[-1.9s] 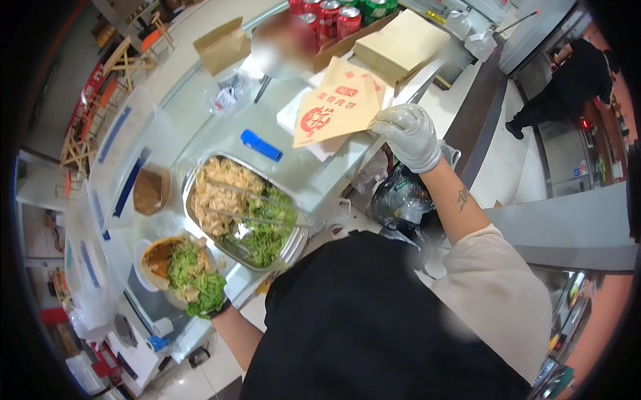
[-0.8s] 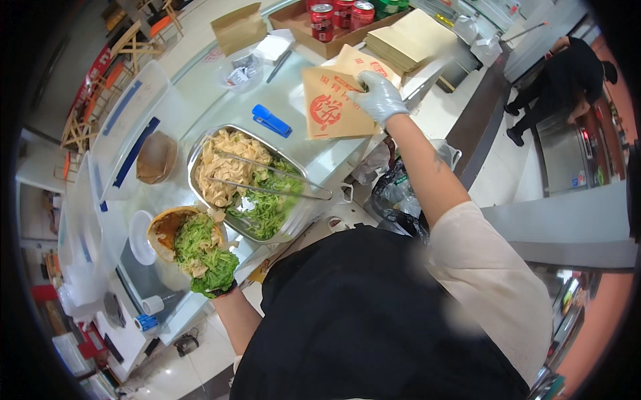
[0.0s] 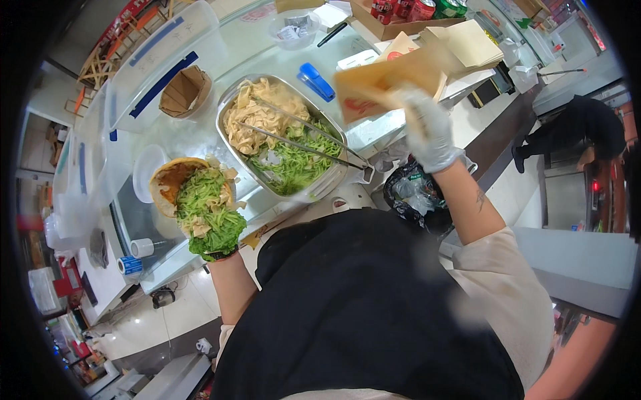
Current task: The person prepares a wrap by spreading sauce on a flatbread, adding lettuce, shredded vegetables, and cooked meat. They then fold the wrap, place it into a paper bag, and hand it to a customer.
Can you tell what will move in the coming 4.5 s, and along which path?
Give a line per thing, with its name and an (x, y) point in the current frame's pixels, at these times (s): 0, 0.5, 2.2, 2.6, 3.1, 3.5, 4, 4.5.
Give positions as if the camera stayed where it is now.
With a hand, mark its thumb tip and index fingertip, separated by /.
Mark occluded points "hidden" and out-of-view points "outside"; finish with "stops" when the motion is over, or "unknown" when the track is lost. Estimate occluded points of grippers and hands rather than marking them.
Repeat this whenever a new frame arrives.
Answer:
flatbread wrap with lettuce and shredded vegetables: (200, 203) (197, 206) (205, 295) (198, 290) (184, 283) (249, 360) outside (468, 397)
brown paper bag with red print: (386, 86) (375, 117) (167, 84) (161, 83) (132, 128) (132, 128) hidden hidden
left hand: (164, 204)/(191, 162) (165, 203)/(190, 167) (190, 308)/(182, 272) (182, 301)/(175, 265) (165, 294)/(161, 255) (239, 379)/(217, 356) outside (479, 394)/outside
right hand: (393, 118)/(388, 98) (361, 128)/(348, 125) (207, 101)/(201, 105) (199, 94)/(197, 100) (160, 88)/(148, 97) (183, 294)/(184, 307) outside outside

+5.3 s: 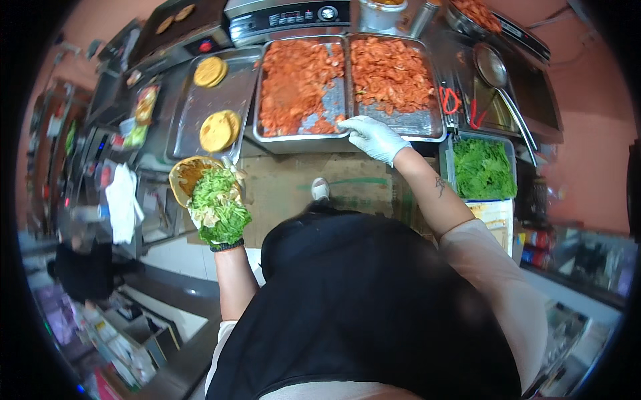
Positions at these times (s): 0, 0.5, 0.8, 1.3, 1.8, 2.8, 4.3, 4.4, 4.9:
flatbread wrap with lettuce and shredded vegetables: (211, 197) (216, 119) (216, 128) (268, 117) (244, 137) (227, 155) (236, 123) (233, 128) (234, 122)
left hand: (196, 191)/(207, 167) (240, 113)/(235, 91) (226, 121)/(221, 101) (238, 109)/(260, 85) (219, 131)/(238, 105) (220, 137)/(233, 122) (244, 102)/(248, 95) (255, 109)/(249, 102) (226, 109)/(244, 91)
right hand: (353, 140)/(345, 125) (373, 103)/(370, 98) (365, 92)/(365, 93) (305, 53)/(291, 48) (338, 99)/(328, 97) (388, 107)/(382, 98) (377, 123)/(372, 116) (389, 111)/(385, 105) (427, 96)/(424, 80)

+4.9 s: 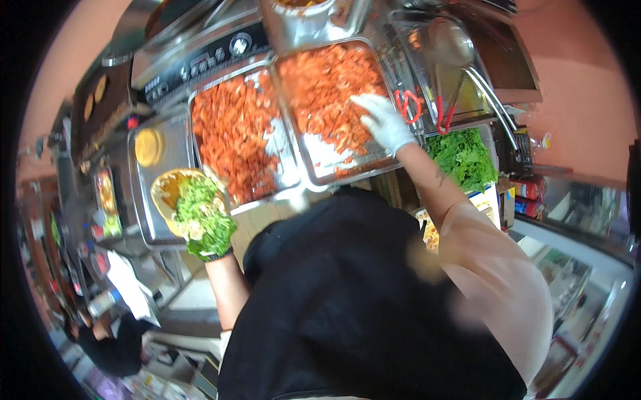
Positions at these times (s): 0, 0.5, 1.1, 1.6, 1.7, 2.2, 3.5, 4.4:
flatbread wrap with lettuce and shredded vegetables: (195, 208) (253, 132) (230, 136) (188, 221) (193, 238) (212, 260) (224, 185) (230, 176)
left hand: (184, 199)/(191, 175) (310, 114)/(330, 105) (285, 114)/(303, 103) (181, 213)/(182, 193) (182, 226)/(180, 207) (208, 247)/(199, 235) (202, 181)/(204, 161) (206, 167)/(210, 143)
right hand: (364, 119)/(357, 103) (402, 176)/(412, 151) (370, 171)/(367, 155) (322, 126)/(314, 126) (309, 124)/(299, 122) (266, 174)/(247, 166) (208, 145)/(202, 133) (220, 175)/(209, 173)

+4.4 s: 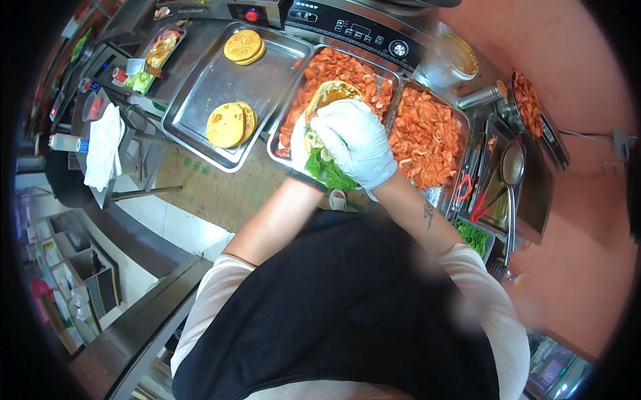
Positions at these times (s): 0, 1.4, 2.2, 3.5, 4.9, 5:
flatbread wrap with lettuce and shredded vegetables: (322, 140) (338, 134) (345, 128) (244, 124) (203, 180) (195, 194)
handful of red seasoned meat: hidden (351, 135) (346, 116) (243, 114) (202, 170) (193, 182)
left hand: (305, 111)/(333, 95) (325, 104)/(356, 93) (324, 106)/(355, 91) (217, 116)/(244, 94) (180, 177)/(192, 150) (175, 187)/(186, 165)
right hand: (326, 133)/(317, 121) (340, 131)/(343, 112) (363, 141)/(356, 111) (342, 152)/(342, 147) (343, 146)/(340, 136) (342, 148)/(342, 137)

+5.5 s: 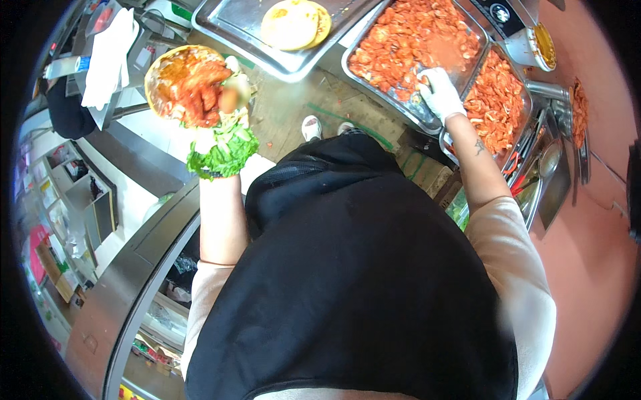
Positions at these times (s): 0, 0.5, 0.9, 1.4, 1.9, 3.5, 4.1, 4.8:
flatbread wrap with lettuce and shredded vegetables: (200, 105) (170, 140) (186, 123) (206, 111) (222, 130) (396, 34) (379, 32) (434, 62)
handful of red seasoned meat: (201, 92) (169, 129) (186, 111) (205, 98) (219, 116) (404, 23) (387, 21) (440, 56)
left hand: (170, 102)/(200, 69) (145, 135)/(166, 104) (159, 119)/(184, 88) (176, 109)/(204, 74) (190, 124)/(211, 82) (390, 1)/(416, 10) (371, 4)/(399, 10) (416, 7)/(464, 30)
right hand: (421, 86)/(422, 76) (426, 88)/(427, 78) (428, 89)/(429, 79) (420, 85)/(421, 77) (414, 80)/(414, 67) (412, 96)/(420, 77) (436, 78)/(438, 71) (458, 23)/(433, 11)

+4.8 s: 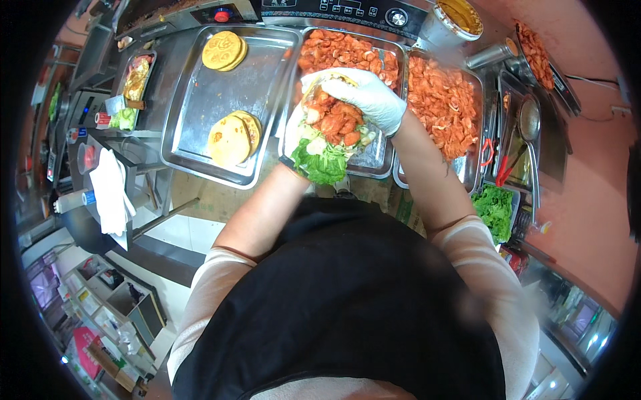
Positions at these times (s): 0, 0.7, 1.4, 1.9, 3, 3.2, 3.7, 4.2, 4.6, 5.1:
flatbread wrap with lettuce and shredded vegetables: (330, 128) (338, 120) (370, 138) (402, 269) outside outside outside outside outside hidden
handful of red seasoned meat: (335, 118) (343, 122) (369, 147) (398, 270) outside outside outside outside outside hidden
left hand: (296, 88)/(344, 80) (319, 85)/(346, 84) (365, 93)/(400, 111) (424, 239)/(428, 258) outside outside outside outside outside outside
right hand: (327, 84)/(310, 82) (338, 109)/(338, 85) (376, 129)/(378, 109) (417, 275)/(427, 268) outside outside outside outside outside outside

